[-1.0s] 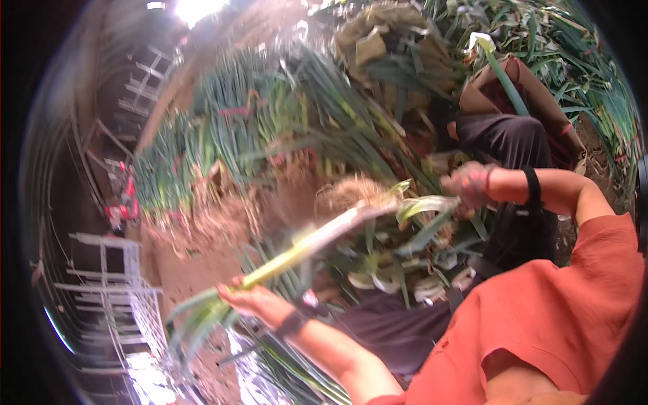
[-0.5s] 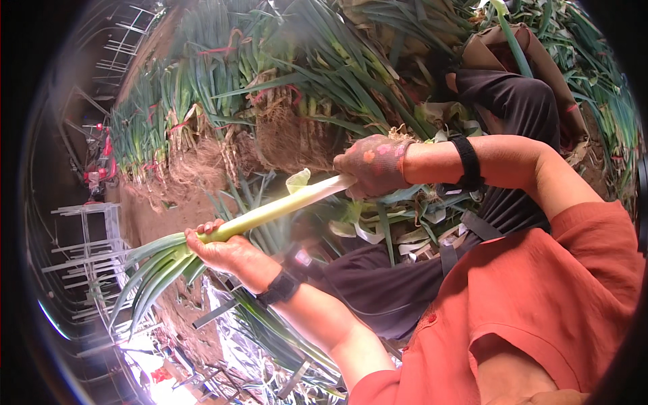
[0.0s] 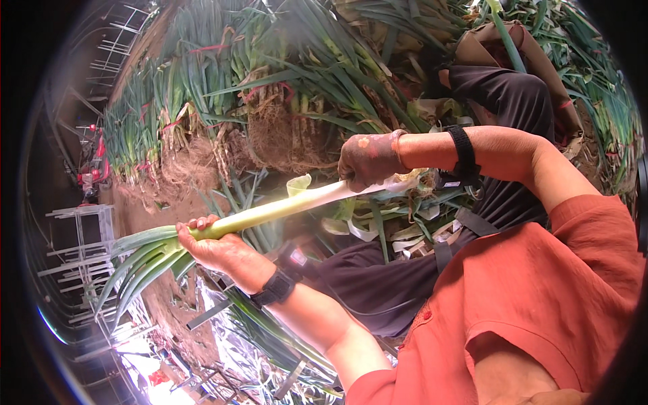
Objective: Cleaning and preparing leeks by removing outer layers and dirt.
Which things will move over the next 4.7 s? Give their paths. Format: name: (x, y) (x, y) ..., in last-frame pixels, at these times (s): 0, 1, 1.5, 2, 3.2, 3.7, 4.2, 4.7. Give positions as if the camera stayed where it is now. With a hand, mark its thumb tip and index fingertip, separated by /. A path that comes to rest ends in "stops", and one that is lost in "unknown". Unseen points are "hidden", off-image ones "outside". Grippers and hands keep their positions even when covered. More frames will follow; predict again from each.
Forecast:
long leek with roots: (268, 212) (269, 206) (266, 215) (261, 214) (260, 197) (263, 187) (260, 191) (258, 187)
left hand: (178, 221)/(186, 227) (165, 258)/(166, 246) (163, 265)/(169, 258) (160, 271)/(165, 270) (179, 288)/(169, 271) (175, 272)/(168, 259) (175, 252)/(175, 242) (176, 224)/(185, 224)
right hand: (361, 185)/(362, 188) (404, 136)/(403, 128) (359, 177)/(350, 172) (418, 119)/(418, 119) (341, 128)/(337, 135) (351, 131)/(345, 136) (355, 130)/(352, 134) (366, 126)/(365, 133)

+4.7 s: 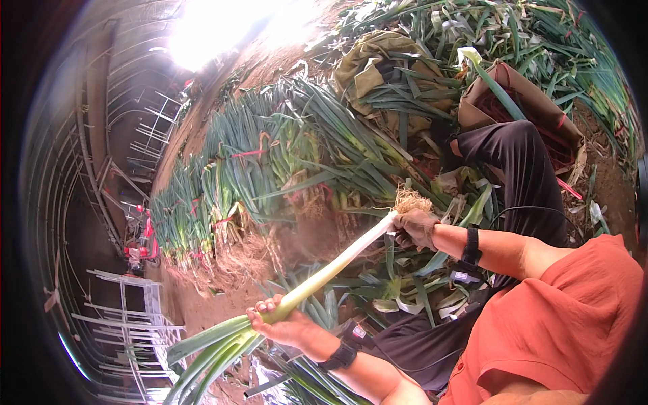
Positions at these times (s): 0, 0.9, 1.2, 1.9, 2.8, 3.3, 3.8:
long leek with roots: (312, 285) (322, 290) (324, 299) (334, 304) (315, 293) (295, 316) (300, 225)
left hand: (248, 313)/(255, 312) (242, 330)/(249, 334) (237, 338)/(241, 334) (241, 347)/(241, 339) (234, 353)/(238, 354) (226, 348)/(233, 352) (307, 180)/(302, 178)
right hand: (393, 221)/(392, 227) (415, 170)/(415, 170) (409, 252)/(392, 239) (415, 255)/(411, 261) (422, 241)/(395, 203) (452, 203)/(448, 196) (374, 170)/(327, 146)

